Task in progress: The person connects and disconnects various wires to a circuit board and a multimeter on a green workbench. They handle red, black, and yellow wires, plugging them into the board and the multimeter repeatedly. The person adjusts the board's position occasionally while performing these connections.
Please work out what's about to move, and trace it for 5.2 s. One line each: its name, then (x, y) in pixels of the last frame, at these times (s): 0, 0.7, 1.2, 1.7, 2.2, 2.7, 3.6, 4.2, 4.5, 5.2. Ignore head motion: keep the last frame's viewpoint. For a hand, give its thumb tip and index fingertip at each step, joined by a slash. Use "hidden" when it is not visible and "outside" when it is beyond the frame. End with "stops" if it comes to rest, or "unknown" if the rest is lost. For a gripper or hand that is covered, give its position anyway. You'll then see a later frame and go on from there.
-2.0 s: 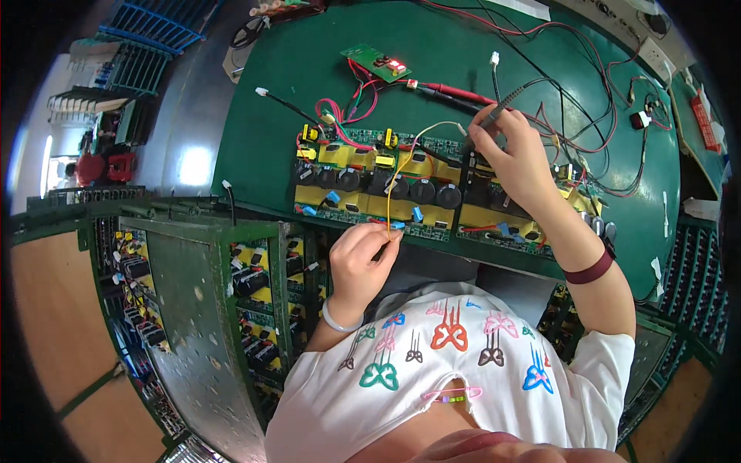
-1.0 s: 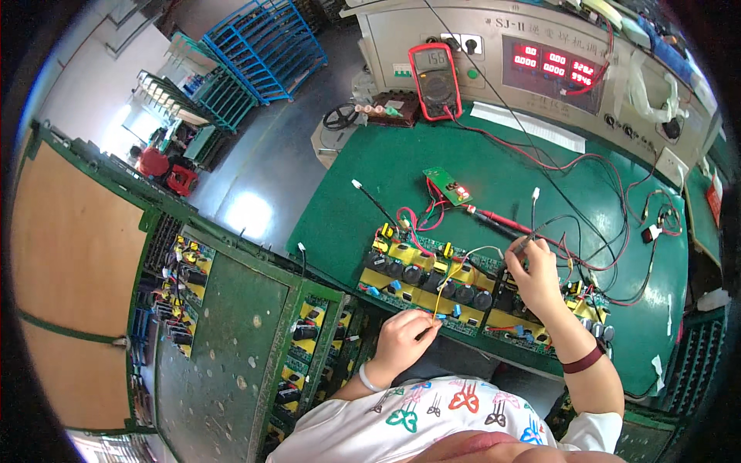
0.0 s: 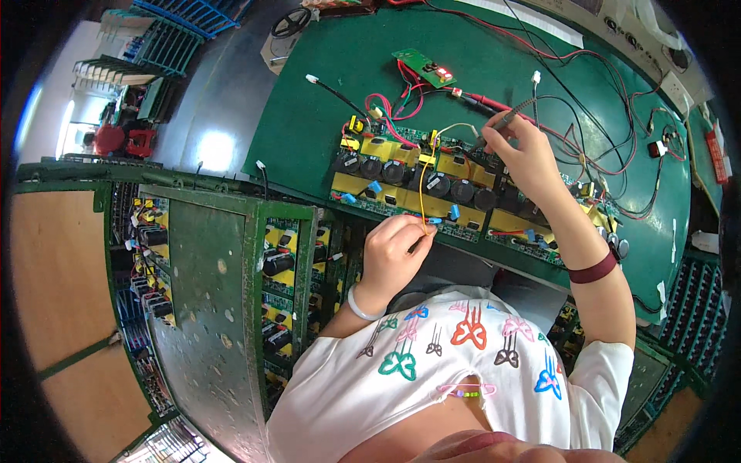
long circuit board panel with capacitors: (491, 198) (491, 198) (491, 198) (491, 198) (491, 198) (491, 198) (491, 198) (541, 219) (555, 227) (555, 226)
black test probe: (499, 125) (496, 130) (494, 127) (585, 136) (659, 164) stops
yellow and white jumper wire: (433, 148) (433, 149) (434, 150) (493, 166) (668, 237) (668, 237) (668, 237) (668, 237) hidden hidden
power lead with white plug: hidden hidden hidden hidden (545, 186) (545, 186) (545, 186) (545, 186) (545, 186) (605, 182)
left hand: (430, 233)/(427, 230) (432, 231)/(424, 233) (433, 231)/(425, 231) (447, 249)/(446, 245) (574, 334)/(596, 320) (459, 269)/(467, 253) (395, 168)/(379, 147) (451, 190)/(437, 169) (474, 200)/(459, 177) (446, 165)/(458, 150)
right hand: (486, 130)/(489, 130) (483, 138)/(487, 134) (483, 140)/(485, 136) (578, 139)/(570, 140) (662, 175)/(662, 171) (640, 136)/(651, 131) (593, 250)/(605, 225) (629, 262)/(635, 244) (638, 268)/(642, 247) (596, 185)/(597, 171)

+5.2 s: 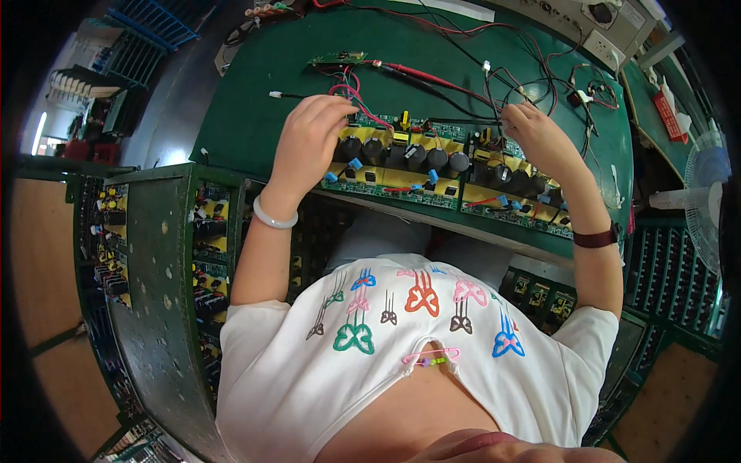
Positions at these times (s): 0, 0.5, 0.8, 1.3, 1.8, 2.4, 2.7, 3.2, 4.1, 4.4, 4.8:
small green tester board with pink wires: (338, 58) (338, 58) (338, 58) (335, 62) (329, 65) (325, 57) (327, 64) stops
power lead with white plug: (508, 120) hidden hidden hidden hidden hidden (409, 79) (419, 61) (419, 60) (423, 73) (414, 56)
left hand: (343, 122)/(352, 108) (388, 127)/(403, 115) (388, 122)/(407, 115) (305, 84)/(308, 81) (282, 93)/(288, 89) (283, 57)/(285, 51) (287, 86)/(294, 83) (316, 120)/(314, 120) (320, 117)/(324, 115) (387, 98)/(383, 68) (410, 109)/(410, 95)
right hand: (509, 133)/(507, 120) (507, 118)/(512, 109) (510, 112)/(508, 95) (509, 73)/(497, 56) (434, 102)/(425, 93) (357, 114)/(336, 108) (367, 106)/(368, 97) (390, 93)/(390, 89) (388, 94)/(388, 88) (403, 94)/(387, 71) (418, 66)/(400, 48)

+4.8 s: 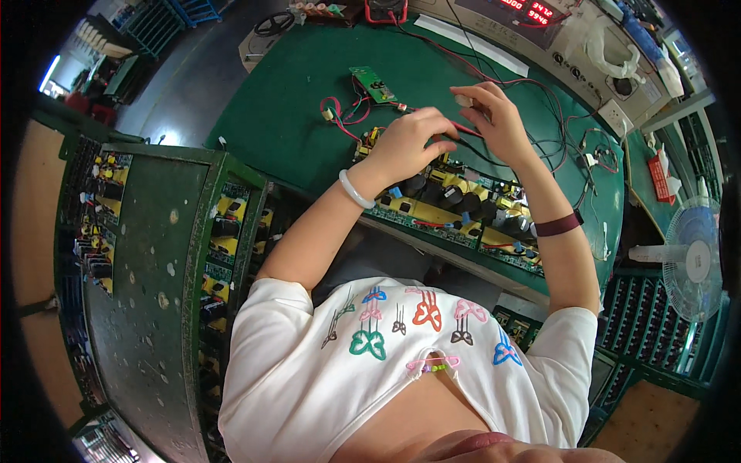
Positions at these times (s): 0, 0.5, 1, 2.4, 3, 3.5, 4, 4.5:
black test probe: (587, 171) (587, 171) (587, 171) (587, 171) (587, 171) (602, 183) (619, 197) (638, 215)
power lead with white plug: (464, 101) (481, 111) (475, 115) (466, 124) (484, 171) stops
left hand: (451, 150)/(453, 136) (443, 180)/(452, 171) (452, 117)/(447, 118) (449, 126)/(444, 126) (415, 127)/(428, 98) (426, 168)/(431, 158) (413, 187)/(417, 179) (446, 215)/(456, 206)
right hand: (464, 111)/(454, 90) (482, 120)/(484, 102) (480, 122)/(480, 106) (472, 129)/(469, 113) (587, 156)/(591, 151) (578, 152)/(581, 152) (585, 177)/(594, 167) (636, 221)/(639, 214)

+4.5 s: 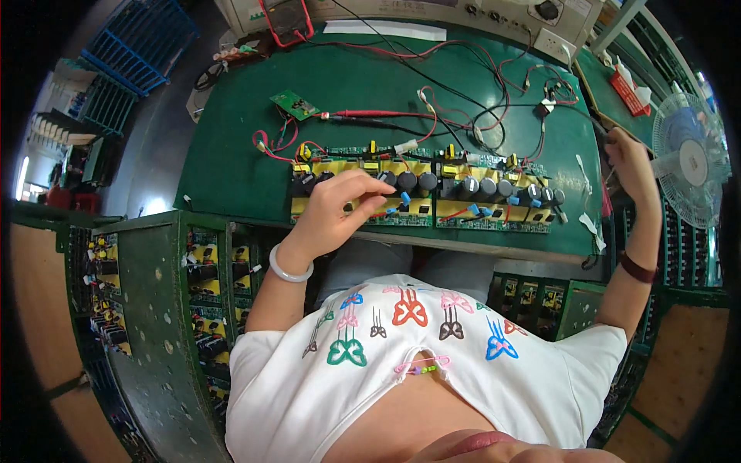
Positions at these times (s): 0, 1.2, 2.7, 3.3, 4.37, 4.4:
black test probe: (604, 133) (403, 229) (378, 240) (389, 241) stops
yellow and white jumper wire: (603, 197) (318, 212) (310, 187) (320, 185) (327, 184) (327, 185)
left hand: (380, 202)/(387, 190) (308, 239)/(303, 234) (319, 232)/(315, 230) (319, 231)/(315, 228) stops
right hand: (609, 143)/(610, 134) (375, 239)/(381, 227) (356, 235)/(348, 221) (367, 232)/(360, 220) (374, 233)/(367, 223) (373, 233)/(366, 223)

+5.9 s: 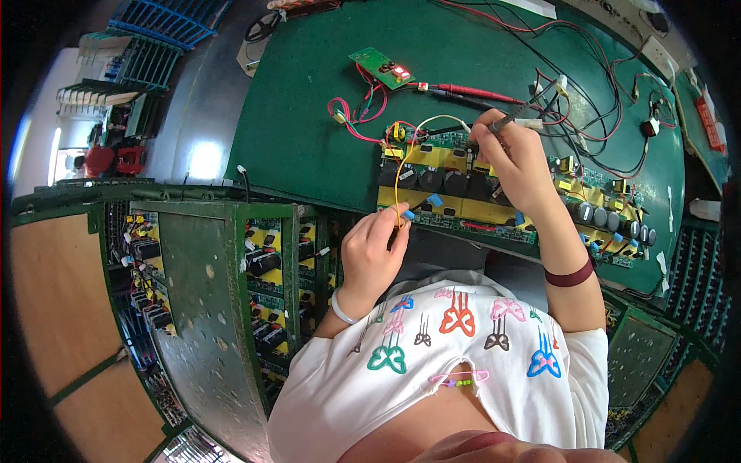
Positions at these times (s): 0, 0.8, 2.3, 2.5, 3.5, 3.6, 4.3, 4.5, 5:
black test probe: (497, 126) (486, 125) (464, 131) (460, 128) (645, 245) stops
yellow and white jumper wire: (415, 137) (413, 145) (391, 137) (390, 137) (628, 248) (647, 262) hidden hidden hidden
left hand: (403, 224)/(402, 205) (406, 224)/(405, 207) (406, 224)/(409, 207) (407, 222)/(410, 205) (555, 308)/(568, 294) (592, 312)/(613, 299) (521, 304)/(541, 283) (479, 271)/(497, 247) (362, 157)/(359, 143)
right hand: (478, 130)/(478, 133) (472, 127)/(475, 133) (449, 136)/(446, 139) (445, 138)/(445, 141) (663, 144)/(661, 142) (662, 143)/(662, 138) (627, 109)/(635, 100) (615, 95)/(624, 79) (562, 111)/(555, 105)

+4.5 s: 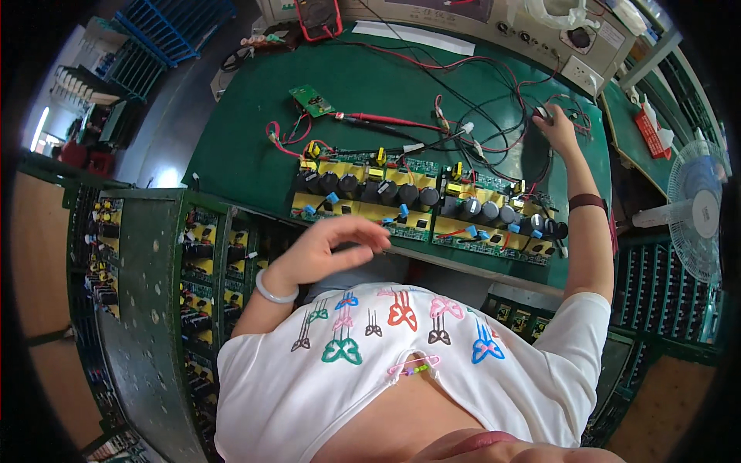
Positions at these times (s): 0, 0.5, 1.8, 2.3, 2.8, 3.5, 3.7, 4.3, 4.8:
power lead with white plug: (415, 147) (415, 147) (415, 147) (415, 147) (412, 123) (439, 112) stops
left hand: (368, 256)/(384, 236) (286, 169)/(286, 158) (283, 124)/(278, 120) (344, 143)/(346, 135) (381, 139)/(382, 131) (395, 187)/(394, 170) (415, 207)/(407, 172) (412, 215)/(407, 178) (382, 252)/(384, 245)
right hand: (533, 118)/(544, 104) (454, 126)/(449, 122) (468, 143)/(466, 131) (437, 130)/(427, 104) (424, 124)/(425, 116) (528, 188)/(527, 180) (554, 213)/(556, 202) (535, 238)/(543, 205) (547, 238)/(553, 211)

